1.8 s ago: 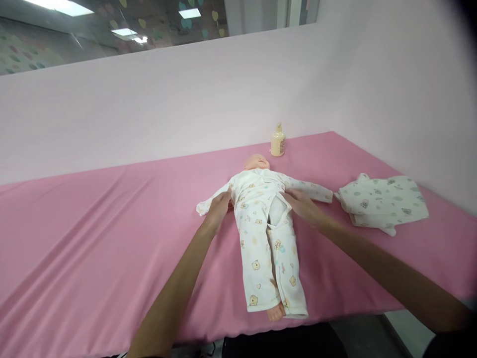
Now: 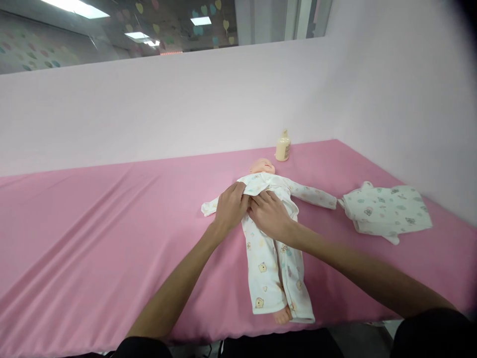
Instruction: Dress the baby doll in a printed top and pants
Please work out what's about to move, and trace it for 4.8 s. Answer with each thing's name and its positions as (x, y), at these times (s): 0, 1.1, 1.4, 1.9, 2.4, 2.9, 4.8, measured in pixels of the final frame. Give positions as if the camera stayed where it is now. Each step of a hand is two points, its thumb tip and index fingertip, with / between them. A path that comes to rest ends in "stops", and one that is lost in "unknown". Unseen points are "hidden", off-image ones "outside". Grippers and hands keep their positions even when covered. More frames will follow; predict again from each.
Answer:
white printed long-sleeved top: (263, 186) (263, 193) (262, 192) (265, 191) (269, 188) (266, 189) (266, 197)
white printed pants: (274, 254) (279, 253) (279, 254) (279, 253) (282, 245) (281, 246) (287, 252)
left hand: (244, 192)/(242, 199) (255, 229)/(251, 242) (254, 228)/(249, 237) (285, 192)/(284, 193) (294, 186)/(286, 192) (293, 188)/(286, 192) (310, 216)/(308, 221)
right hand: (253, 209)/(251, 210) (258, 209)/(259, 215) (260, 212)/(260, 218) (296, 210)/(296, 215) (287, 196)/(286, 199) (298, 207)/(289, 204) (292, 220)/(293, 226)

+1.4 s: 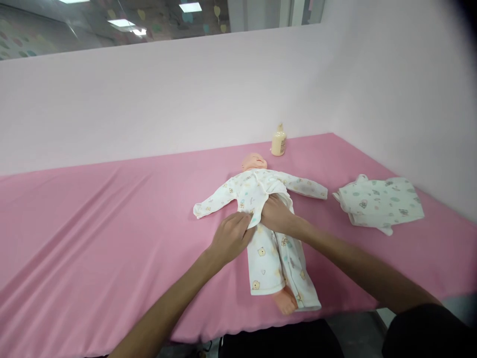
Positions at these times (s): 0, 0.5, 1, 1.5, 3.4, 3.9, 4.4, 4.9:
white printed long-sleeved top: (258, 188) (260, 187) (264, 184) (262, 185) (262, 194) (263, 192) (265, 196) (265, 196)
left hand: (250, 225)/(245, 234) (280, 188)/(279, 189) (290, 181)/(281, 188) (289, 183)/(282, 187) (307, 211)/(304, 216) (297, 218)/(300, 218) (263, 296)/(269, 262) (269, 308)/(275, 296)
right hand: (256, 209)/(256, 215) (292, 206)/(292, 210) (283, 192)/(282, 195) (294, 202)/(285, 199) (288, 215)/(290, 221) unknown

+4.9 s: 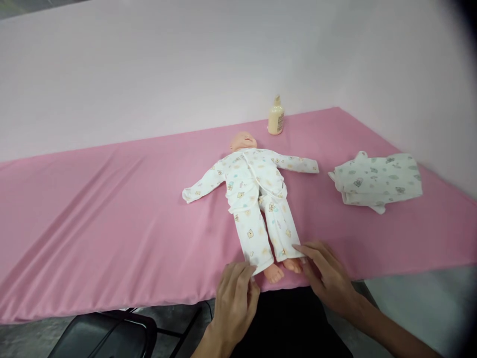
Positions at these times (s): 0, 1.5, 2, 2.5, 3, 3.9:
white printed pants: (263, 227) (254, 232) stops
left hand: (249, 278)/(254, 268) (233, 217)/(227, 202) (245, 203)/(244, 205) (226, 209)/(241, 194) (243, 213)/(247, 216) (238, 157)/(232, 158)
right hand: (306, 259)/(297, 248) (268, 203)/(271, 201) (266, 207)/(262, 214) (282, 206)/(274, 204) (279, 216)/(273, 223) (244, 152)/(244, 154)

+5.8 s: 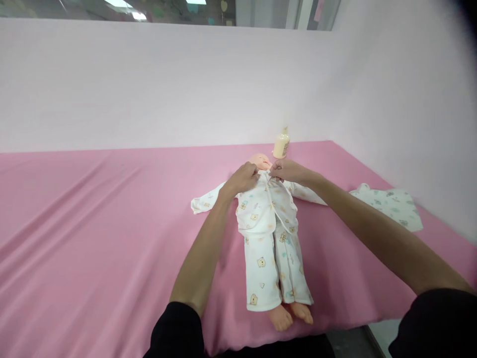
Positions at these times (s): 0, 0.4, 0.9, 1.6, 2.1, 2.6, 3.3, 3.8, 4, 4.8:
left hand: (257, 176)/(252, 179) (257, 177)/(254, 178) (256, 177)/(253, 179) (253, 180)/(255, 178) (270, 191)/(265, 181) (269, 185)/(273, 191) (264, 194)/(266, 193) (263, 196)/(264, 197) (265, 202)/(262, 198) (269, 202)/(265, 204)
right hand: (272, 176)/(273, 177) (266, 182)/(275, 182) (272, 187)/(271, 188) (271, 187)/(267, 188) (273, 185)/(279, 187) (275, 190)/(277, 192) (270, 200)/(277, 191) (279, 202)/(281, 207) (287, 204)/(279, 206) (284, 207)/(285, 210)

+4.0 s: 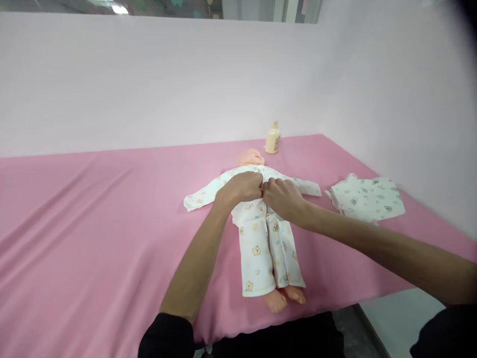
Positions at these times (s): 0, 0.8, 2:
white printed long-sleeved top: (258, 194) (259, 192) (256, 184)
left hand: (256, 194)/(253, 190) (259, 195)/(255, 196) (205, 183)/(202, 181)
right hand: (278, 196)/(270, 198) (274, 198)/(275, 201) (312, 184)/(313, 183)

